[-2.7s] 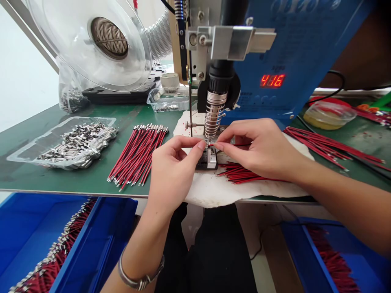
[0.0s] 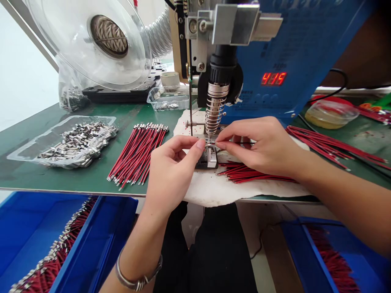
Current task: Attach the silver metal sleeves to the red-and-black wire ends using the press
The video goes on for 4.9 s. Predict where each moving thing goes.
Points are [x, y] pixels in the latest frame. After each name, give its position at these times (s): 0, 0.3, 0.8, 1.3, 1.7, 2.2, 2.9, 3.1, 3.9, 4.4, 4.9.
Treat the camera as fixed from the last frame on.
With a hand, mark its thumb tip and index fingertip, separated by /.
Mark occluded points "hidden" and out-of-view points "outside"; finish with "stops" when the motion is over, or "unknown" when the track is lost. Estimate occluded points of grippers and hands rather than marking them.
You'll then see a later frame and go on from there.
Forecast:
red-and-black wire: [238, 142] [239, 143] [240, 143] [239, 143] [239, 142] [239, 142] [239, 142] [240, 143] [243, 151] [240, 161] [169, 160]
silver metal sleeve: [207, 144] [207, 145] [208, 145] [205, 144] [206, 145] [205, 145] [205, 145] [205, 145] [210, 143] [207, 156] [179, 119]
left hand: [208, 141]/[203, 146] [208, 144]/[204, 148] [208, 144]/[204, 149] [196, 136]/[201, 152] [199, 138]/[200, 155] [199, 138]/[200, 156] [198, 138]/[200, 158] [198, 139]/[200, 157] [200, 147]/[199, 166] [235, 167]/[242, 171] [173, 145]/[168, 161]
right hand: [220, 144]/[217, 149] [221, 145]/[217, 152] [223, 145]/[219, 152] [223, 145]/[218, 150] [223, 145]/[219, 151] [223, 144]/[218, 150] [223, 146]/[219, 153] [224, 146]/[220, 153] [227, 148]/[229, 155] [223, 163]/[227, 168] [228, 163]/[247, 165]

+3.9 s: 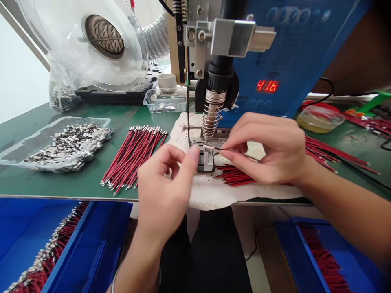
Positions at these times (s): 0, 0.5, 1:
red-and-black wire: [239, 155] [237, 165] [166, 164]
silver metal sleeve: [208, 146] [205, 160] [176, 122]
left hand: [197, 151]/[196, 170] [232, 171]/[238, 175] [171, 149]/[165, 165]
right hand: [224, 152]/[226, 158] [220, 168]/[225, 173] [225, 167]/[243, 168]

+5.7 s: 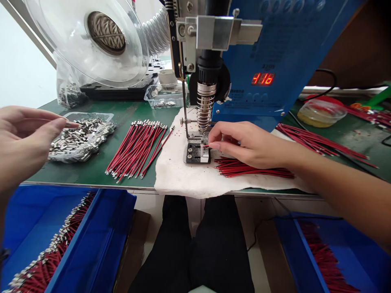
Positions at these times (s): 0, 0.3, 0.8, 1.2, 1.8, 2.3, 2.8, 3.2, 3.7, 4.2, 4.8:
red-and-black wire: [231, 147] [230, 145] [232, 143] stops
silver metal sleeve: hidden [134, 129] [194, 134] [199, 135] [200, 139] stops

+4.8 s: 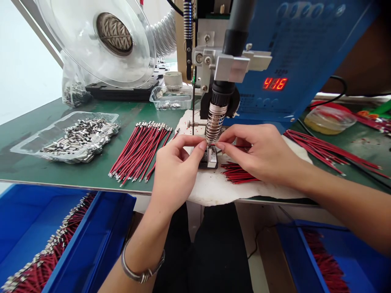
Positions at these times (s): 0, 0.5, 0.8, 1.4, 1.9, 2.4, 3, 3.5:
left hand: [207, 144]/[205, 145] [209, 141]/[205, 147] [208, 143]/[205, 148] [208, 142]/[204, 148] [205, 138]/[202, 146] [206, 138]/[203, 148] [203, 137]/[201, 152] [188, 135]/[196, 152]
right hand: [219, 145]/[220, 149] [218, 147]/[219, 149] [220, 149]/[218, 150] [221, 147]/[216, 152] [222, 147]/[216, 153] [223, 148]/[218, 153] [225, 149]/[220, 151] [226, 149]/[225, 154]

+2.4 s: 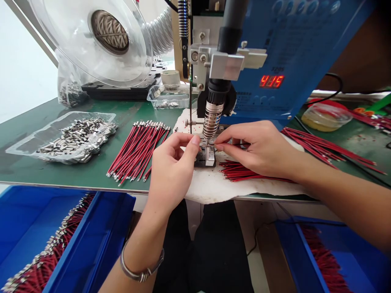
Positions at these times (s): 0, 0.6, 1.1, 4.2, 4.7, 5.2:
red-and-black wire: [238, 143] [238, 144] [239, 146] [160, 155] stops
silver metal sleeve: [205, 143] [204, 144] [204, 144] [176, 129] stops
left hand: [203, 136]/[200, 146] [200, 136]/[198, 150] [185, 133]/[194, 150] unknown
right hand: [221, 146]/[215, 151] [222, 147]/[218, 150] [223, 148]/[222, 152] [238, 166]/[231, 164] [235, 160]/[235, 163] [236, 160]/[235, 165]

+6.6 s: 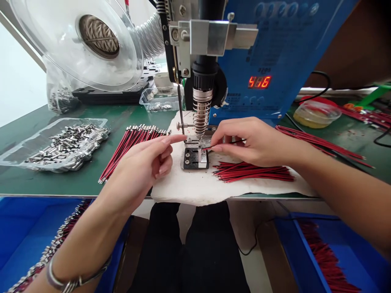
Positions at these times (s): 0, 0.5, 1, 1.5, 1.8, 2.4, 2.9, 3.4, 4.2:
red-and-black wire: [233, 143] [227, 143] stops
silver metal sleeve: [188, 138] [189, 139] [189, 139] [194, 141] [196, 143] [199, 144] stops
left hand: [173, 137]/[184, 140] [190, 136]/[186, 141] [188, 138]/[190, 134] [193, 140]/[189, 139] [196, 140]/[193, 143] [198, 142]/[195, 147] stops

